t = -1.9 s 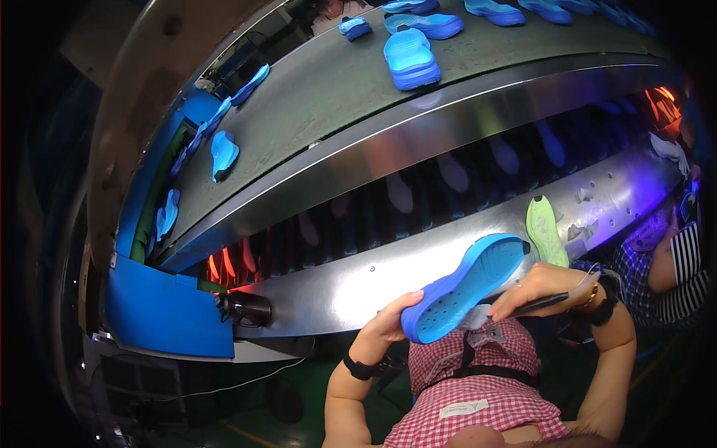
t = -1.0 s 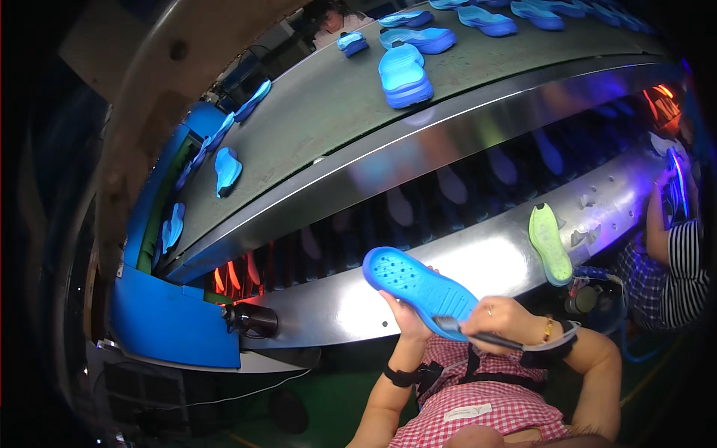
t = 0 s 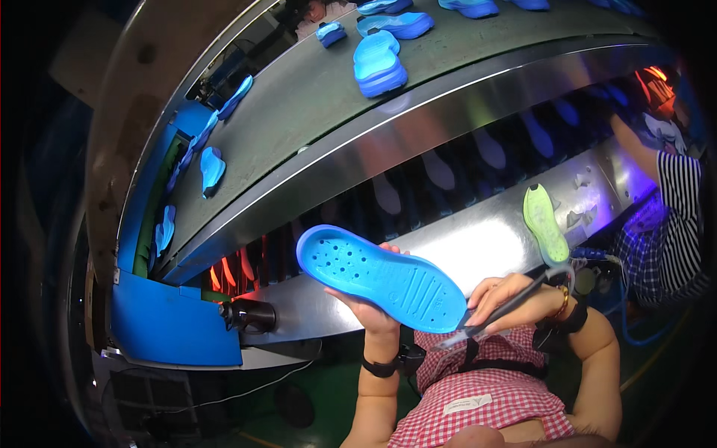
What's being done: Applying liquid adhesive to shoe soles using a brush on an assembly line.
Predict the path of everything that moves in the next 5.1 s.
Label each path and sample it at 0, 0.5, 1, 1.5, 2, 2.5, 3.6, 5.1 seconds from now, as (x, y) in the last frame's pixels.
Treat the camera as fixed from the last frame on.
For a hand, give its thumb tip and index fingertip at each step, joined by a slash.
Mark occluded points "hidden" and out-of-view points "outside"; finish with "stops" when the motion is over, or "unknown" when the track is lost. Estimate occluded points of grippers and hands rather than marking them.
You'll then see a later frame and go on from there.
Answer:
black-handled glue brush: (499, 312) (494, 306) (493, 293) (514, 315) (524, 290) (502, 248) (520, 242) (489, 230)
blue shoe sole: (383, 279) (401, 245) (404, 232) (475, 259) (471, 273) (470, 252) (255, 142) (255, 142)
blue shoe sole: (379, 64) (379, 64) (379, 64) (379, 64) (379, 64) (379, 64) (362, 71) (480, 274)
left hand: (323, 292)/(362, 242) (378, 287)/(417, 250) (370, 279)/(410, 247) (435, 266)/(457, 261) (443, 274)/(459, 277) (441, 265)/(461, 258) (366, 112)/(349, 100) (435, 267)/(482, 250)
right hand: (489, 328)/(475, 318) (481, 319)/(471, 308) (481, 311)/(471, 299) (508, 320)/(487, 320) (527, 294)/(508, 296) (501, 258)/(490, 255) (522, 242)/(513, 236) (479, 240)/(474, 233)

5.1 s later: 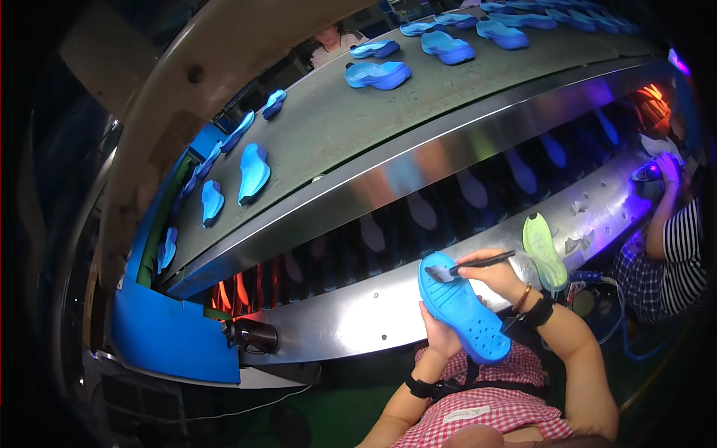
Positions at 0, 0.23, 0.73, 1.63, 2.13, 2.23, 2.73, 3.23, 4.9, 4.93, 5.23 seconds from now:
black-handled glue brush: (473, 264) (471, 318) (482, 323) (506, 313) (490, 308) (498, 321) (508, 324) (520, 297) (514, 299) (512, 306) (512, 293)
blue shoe sole: (462, 308) (437, 298) (447, 304) (397, 299) (416, 260) (432, 260) (487, 298) (472, 298) (424, 290) (424, 289) (425, 278)
left hand: (420, 300)/(468, 284) (398, 298)/(436, 279) (405, 302)/(439, 279) (350, 318)/(393, 276) (386, 310)/(420, 273) (403, 301)/(438, 278) (446, 309)/(470, 304) (422, 315)/(441, 305) (375, 305)/(406, 263) (375, 304)/(406, 262) (381, 294)/(412, 253)
right hand: (462, 275)/(458, 267) (466, 328)/(457, 319) (471, 335)/(460, 326) (490, 330)/(481, 320) (483, 318)/(472, 310) (488, 330)/(475, 320) (513, 332)/(498, 328) (520, 308)/(506, 301) (511, 324)/(502, 313) (511, 326)/(501, 316) (507, 303)/(498, 295)

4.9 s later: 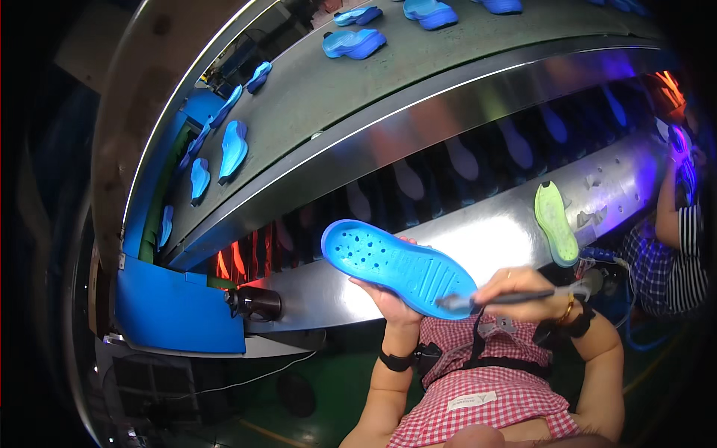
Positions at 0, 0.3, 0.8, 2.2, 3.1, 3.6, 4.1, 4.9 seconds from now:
black-handled glue brush: (499, 299) (500, 283) (496, 309) (543, 278) (546, 253) (547, 227) (548, 225) (564, 227)
blue shoe sole: (400, 269) (398, 258) (415, 228) (488, 267) (455, 216) (277, 107) (283, 122) (283, 122)
blue shoe sole: (354, 44) (354, 44) (354, 44) (354, 44) (354, 44) (354, 44) (363, 45) (418, 61)
left hand: (348, 282)/(384, 237) (350, 273)/(387, 229) (387, 269)/(419, 235) (456, 270)/(474, 270) (420, 245)/(447, 222) (285, 100)/(302, 108) (382, 74)/(351, 46) (399, 113)/(382, 111)
right hand: (495, 322)/(484, 309) (493, 295)/(483, 285) (483, 322)/(473, 311) (543, 283)/(526, 284) (550, 258)/(539, 251) (551, 228)/(541, 221) (550, 224)/(543, 220) (566, 227)/(559, 223)

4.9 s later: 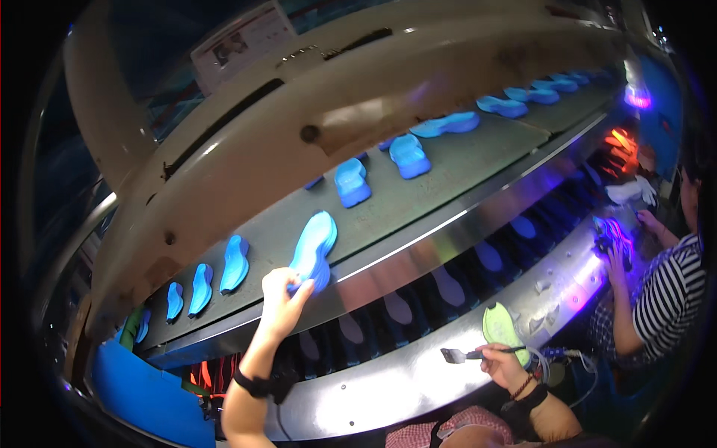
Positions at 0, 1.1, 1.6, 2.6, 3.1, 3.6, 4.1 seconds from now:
black-handled glue brush: (484, 353) (447, 380) (457, 371) (448, 417) (454, 414) (460, 411) (475, 404)
blue shoe sole: (313, 252) (422, 395) (434, 403) (421, 405) (405, 400) (394, 398) (378, 402)
left hand: (309, 286)/(298, 283) (379, 389)/(420, 372) (390, 401)/(440, 382) (382, 402)/(417, 382) (362, 404)/(404, 375) (351, 409)/(395, 375) (335, 416)/(372, 377)
right hand: (486, 352)/(479, 350) (441, 388)/(432, 381) (452, 375)/(446, 369) (439, 431)/(427, 424) (441, 430)/(430, 424) (450, 423)/(443, 415) (465, 415)/(459, 406)

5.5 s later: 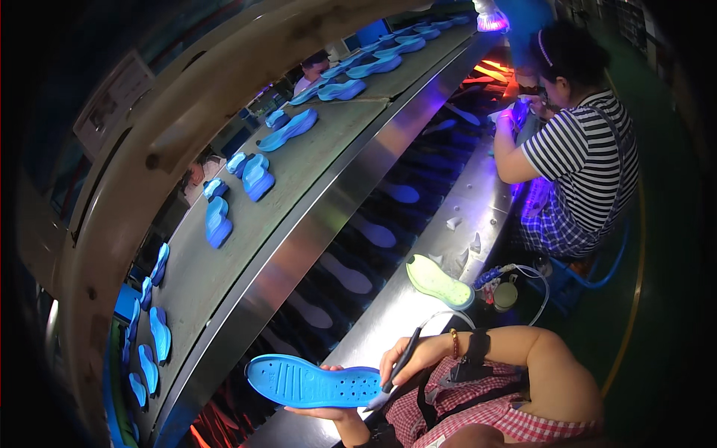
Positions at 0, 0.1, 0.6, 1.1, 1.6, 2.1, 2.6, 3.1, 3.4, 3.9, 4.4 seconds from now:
black-handled glue brush: (398, 366) (390, 362) (415, 371) (414, 368) (418, 352) (430, 364) (402, 385) (400, 378) (407, 357) (387, 356) (391, 355)
blue shoe sole: (316, 383) (318, 380) (332, 336) (387, 341) (381, 354) (349, 378) (354, 374) (336, 381) (323, 381) (303, 362) (312, 345)
left hand: (287, 410)/(304, 367) (284, 407)/(302, 364) (318, 380)/(340, 352) (356, 365)/(374, 350) (341, 381)/(365, 363) (301, 390)/(325, 368) (323, 388)/(342, 356) (301, 400)/(314, 361) (291, 403)/(301, 362) (305, 399)/(312, 359) (308, 384)/(325, 351)
right hand: (397, 387)/(384, 386) (392, 378)/(380, 376) (412, 390)/(397, 389) (418, 376)/(404, 379) (427, 360)/(410, 363) (428, 382)/(412, 383) (396, 388)/(387, 387) (396, 397)/(382, 393) (402, 378)/(390, 374) (388, 364)/(377, 361) (389, 369)/(377, 365)

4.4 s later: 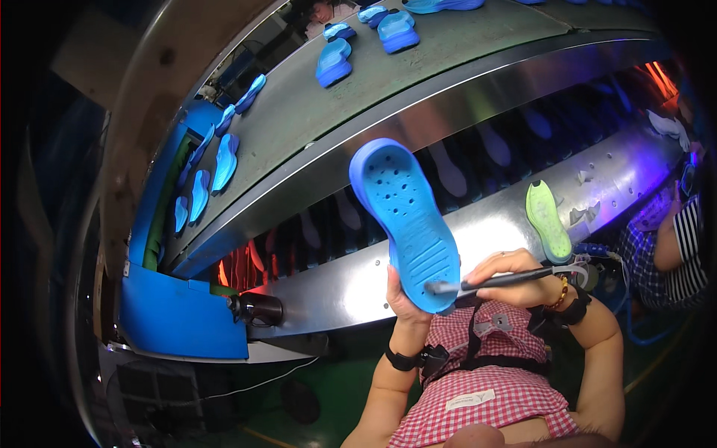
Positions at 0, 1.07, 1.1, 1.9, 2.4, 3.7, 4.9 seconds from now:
black-handled glue brush: (493, 281) (522, 295) (524, 297) (519, 230) (529, 227) (522, 227) (472, 259)
blue shoe sole: (408, 224) (479, 274) (478, 273) (473, 250) (261, 133) hidden (258, 137)
blue shoe sole: (333, 62) (333, 62) (333, 62) (333, 62) (333, 62) (321, 103) (469, 263)
left hand: (382, 267)/(416, 236) (444, 273)/(461, 276) (444, 274)/(459, 277) (445, 261)/(467, 257) (245, 170)/(270, 147) (304, 93)/(286, 81) (425, 260)/(458, 239)
right hand: (482, 295)/(474, 284) (530, 300)/(509, 302) (533, 301)/(512, 304) (510, 231)/(505, 220) (534, 228)/(524, 222) (518, 228)/(506, 219) (470, 268)/(465, 258)

